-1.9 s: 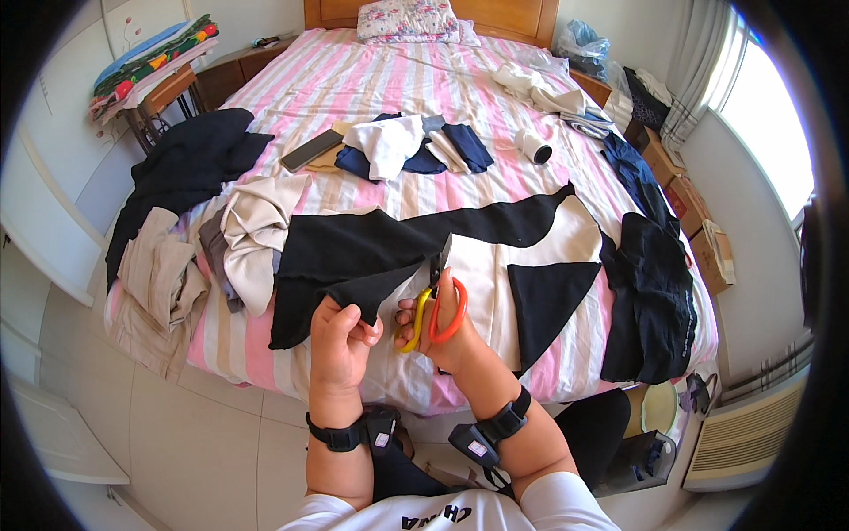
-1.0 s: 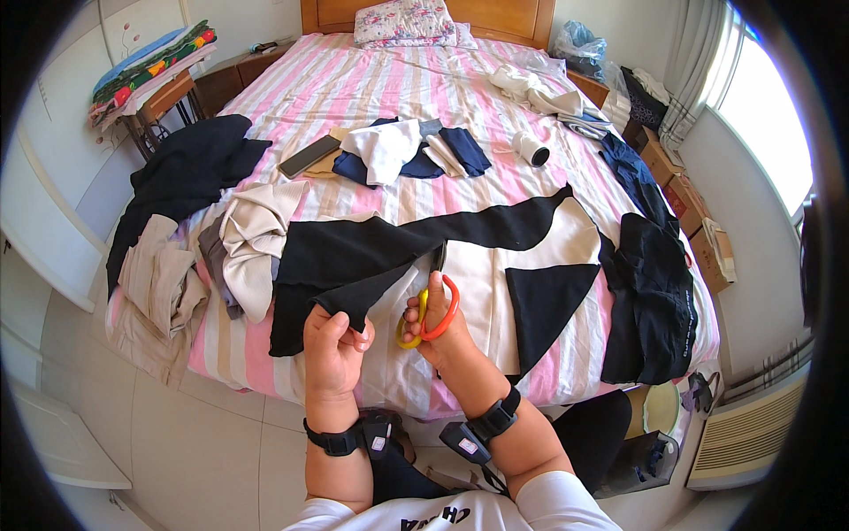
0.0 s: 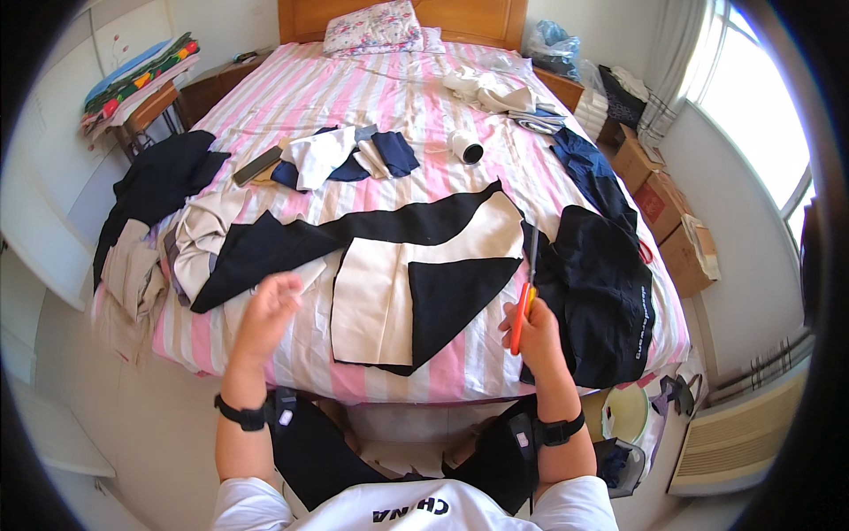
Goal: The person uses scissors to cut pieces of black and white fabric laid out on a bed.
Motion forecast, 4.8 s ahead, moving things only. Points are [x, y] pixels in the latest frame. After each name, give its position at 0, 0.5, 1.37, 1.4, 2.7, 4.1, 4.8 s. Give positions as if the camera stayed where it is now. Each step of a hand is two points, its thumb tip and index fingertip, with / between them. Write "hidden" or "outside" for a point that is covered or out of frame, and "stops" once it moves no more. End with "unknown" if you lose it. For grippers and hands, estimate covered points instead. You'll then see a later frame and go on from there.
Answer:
orange and yellow scissors: [528, 289] [545, 295] [540, 259] [532, 253] [552, 271] [545, 298] [454, 327]
large black fabric piece: [427, 222] [433, 224] [421, 275] [421, 275] [432, 279] [428, 293] [418, 288]
cream fabric pattern piece: [385, 281] [383, 284] [352, 310] [351, 308] [359, 306] [515, 316] [515, 316]
left hand: [296, 296]/[296, 278] [432, 355]/[432, 328] [348, 401]/[359, 390] [348, 401]/[359, 389] [346, 394]/[357, 386] [262, 246]/[245, 234] [328, 262]/[326, 249]
right hand: [513, 306]/[514, 312] [530, 315]/[530, 315] [526, 283]/[528, 284] [518, 277]/[520, 278] [530, 295]/[548, 286] [535, 319]/[553, 315] [472, 315]/[435, 357]

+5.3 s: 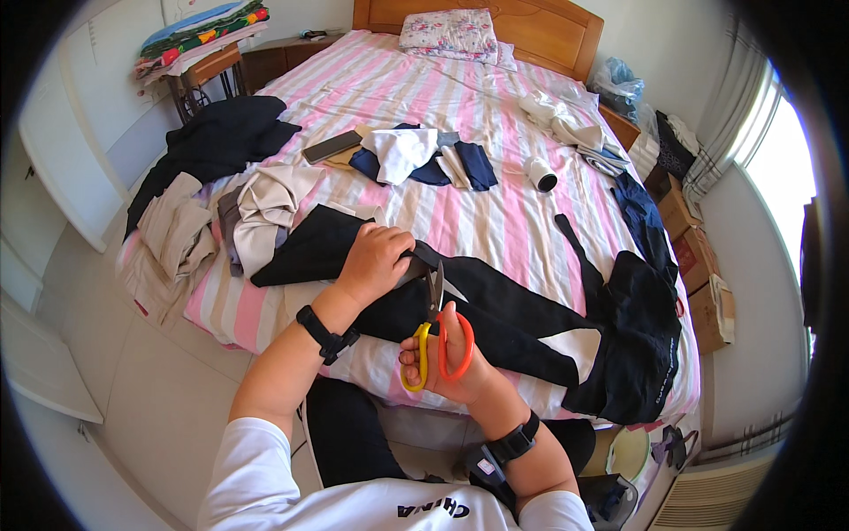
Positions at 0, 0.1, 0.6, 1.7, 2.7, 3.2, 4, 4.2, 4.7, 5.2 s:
orange and yellow scissors: [436, 324] [436, 318] [430, 300] [440, 296] [447, 286] [468, 292] [579, 333] [598, 352] [617, 372] [602, 351]
large black fabric piece: [501, 308] [501, 306] [500, 300] [502, 298] [497, 299] [505, 309] [505, 309] [511, 318] [527, 316] [500, 283]
cream fabric pattern piece: [574, 348] [574, 348] [574, 348] [574, 348] [574, 348] [574, 348] [574, 348] [578, 348] [568, 366] [514, 352]
black fabric offcut: hidden hidden hidden hidden hidden [312, 234] [289, 254] stops
left hand: [407, 260]/[408, 250] [407, 260]/[408, 252] [403, 277]/[404, 270] [400, 275]/[400, 267] [398, 283]/[399, 274] [277, 220]/[276, 210] [366, 346]/[371, 347] [393, 321]/[397, 319] [413, 254]/[413, 231] [413, 203]/[412, 190]
right hand: [457, 302]/[407, 349] [455, 296]/[405, 341] [454, 279]/[404, 312] [458, 275]/[409, 309] [461, 267]/[427, 304] [479, 277]/[451, 312] [575, 336]/[556, 356] [592, 354]/[575, 372] [605, 381]/[596, 387] [590, 360]/[585, 368]

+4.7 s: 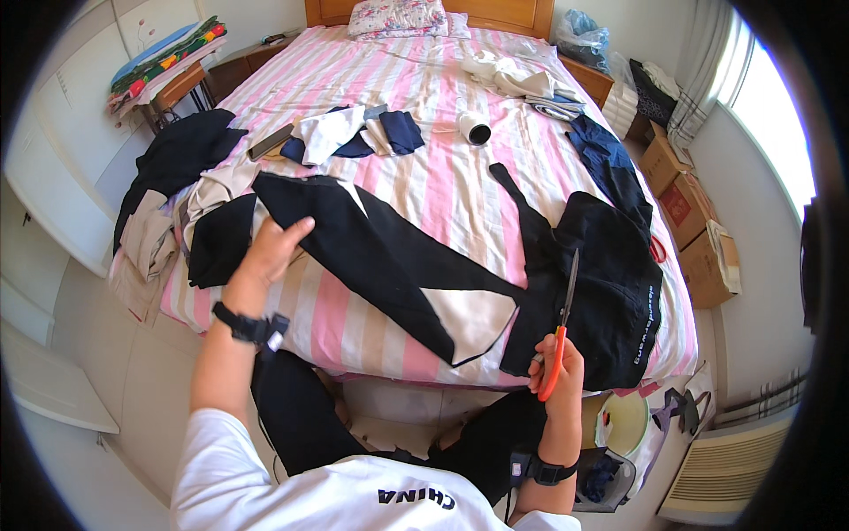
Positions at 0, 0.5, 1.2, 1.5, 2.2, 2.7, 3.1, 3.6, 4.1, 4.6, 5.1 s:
orange and yellow scissors: [562, 327] [541, 302] [500, 290] [483, 334] [479, 247] [443, 195] [508, 159] [510, 262] [527, 306] [497, 310] [501, 317]
large black fabric piece: [405, 263] [412, 240] [418, 248] [407, 268] [409, 260] [416, 259] [455, 225] [462, 236] stops
cream fabric pattern piece: [467, 317] [436, 309] [434, 310] [404, 336] [405, 335] [407, 336] [434, 307] [436, 303] [407, 245] [405, 243] [373, 237]
left hand: [310, 222]/[312, 202] [328, 177]/[331, 166] [388, 323]/[403, 309] [364, 337]/[374, 330] [335, 235]/[331, 231] [353, 193]/[359, 194] [393, 155]/[389, 147] [425, 253]/[415, 239] [352, 262]/[345, 264] [374, 259]/[366, 244] [329, 267]/[336, 264]
right hand: [547, 337]/[539, 345] [525, 313]/[523, 324] [496, 309]/[508, 302] [478, 348]/[490, 345] [473, 265]/[481, 266] [431, 215]/[440, 217] [492, 181]/[500, 180] [488, 277]/[488, 276] [507, 325]/[516, 326] [488, 328]/[504, 330] [491, 336]/[502, 334]

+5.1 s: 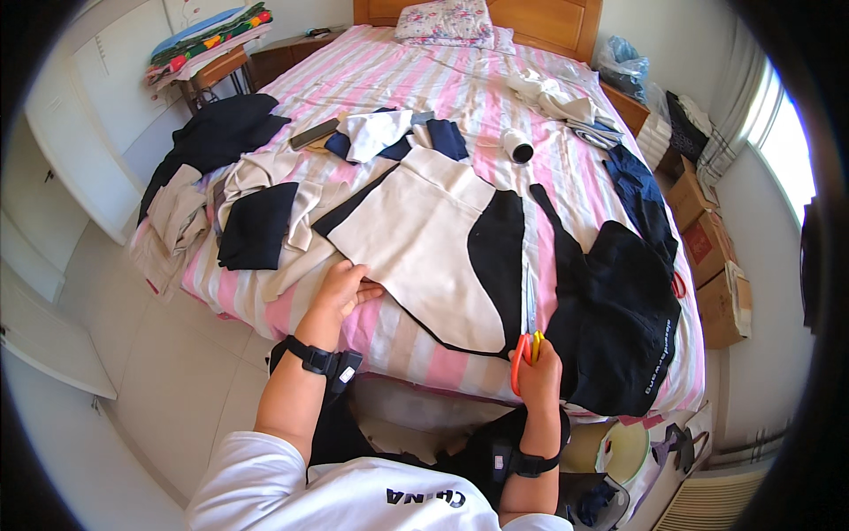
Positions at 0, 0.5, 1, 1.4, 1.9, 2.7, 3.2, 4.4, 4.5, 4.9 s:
orange and yellow scissors: [529, 335] [530, 341] [528, 358] [535, 392] [527, 417] [496, 431] [491, 409] [493, 412] [499, 413] [505, 413]
left hand: [367, 265]/[374, 263] [354, 250]/[355, 250] [358, 279]/[346, 264] [475, 369]/[487, 350] [478, 368]/[487, 351] [476, 355]/[481, 350] [476, 356]/[480, 350] [488, 361]/[494, 357] stops
right hand: [518, 352]/[528, 351] [516, 359]/[530, 361] [520, 373]/[532, 376] [520, 400]/[514, 408] [511, 426]/[506, 436] [495, 435]/[474, 454] [493, 411]/[463, 432] [488, 417]/[472, 435] [494, 419]/[475, 437] [510, 415]/[480, 441]

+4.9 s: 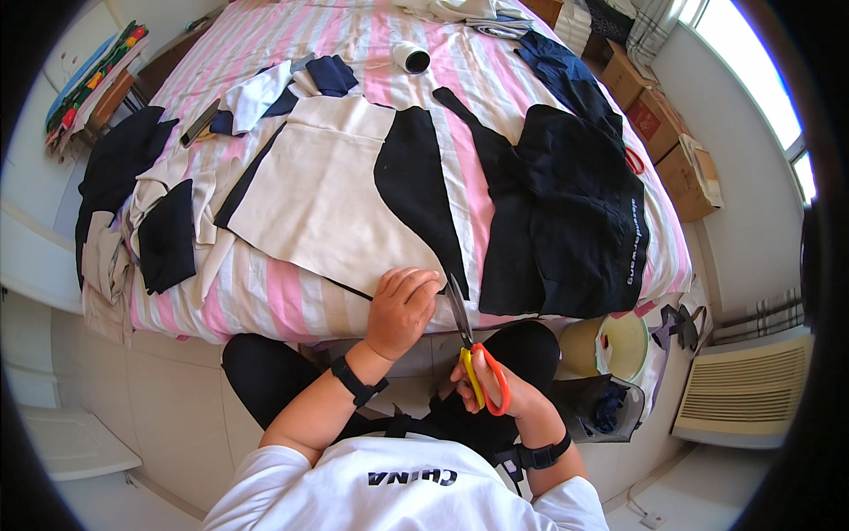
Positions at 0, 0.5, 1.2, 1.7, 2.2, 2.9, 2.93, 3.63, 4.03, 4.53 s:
orange and yellow scissors: [471, 346] [465, 326] [458, 332] [458, 329] [456, 330] [458, 331] [458, 331] [467, 326] [467, 316] [470, 315]
right hand: [476, 349]/[456, 382] [468, 328]/[456, 364] [460, 335]/[442, 367] [459, 333]/[440, 365] [452, 336]/[437, 363] [455, 336]/[442, 365] [457, 336]/[443, 366] [473, 325]/[454, 364] [467, 318]/[459, 355] [468, 319]/[469, 354]

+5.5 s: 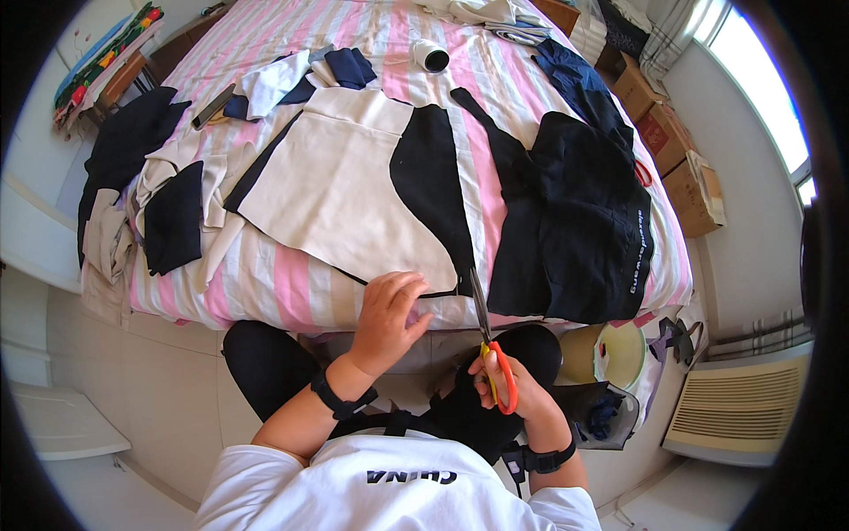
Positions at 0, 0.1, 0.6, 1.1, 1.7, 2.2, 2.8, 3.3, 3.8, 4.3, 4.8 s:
orange and yellow scissors: [488, 342] [485, 344] [492, 361] [526, 333] [525, 300] [512, 291] [509, 285] [514, 281] [517, 286] [517, 285] [500, 285]
left hand: [424, 313]/[427, 286] [410, 310]/[411, 286] [431, 328]/[438, 317] [456, 291]/[460, 302] [455, 293]/[463, 301] [459, 295]/[467, 305] [459, 296]/[469, 302] [462, 297]/[472, 302] [465, 300]/[472, 308] [462, 302]/[466, 312] [466, 303]/[473, 307]
right hand: [489, 351]/[474, 375] [485, 354]/[470, 377] [493, 367]/[481, 393] [528, 341]/[533, 366] [528, 309]/[548, 328] [517, 306]/[550, 307] [519, 307]/[542, 296] [523, 302]/[543, 289] [529, 309]/[545, 293] [529, 303]/[547, 301] [510, 300]/[535, 300]

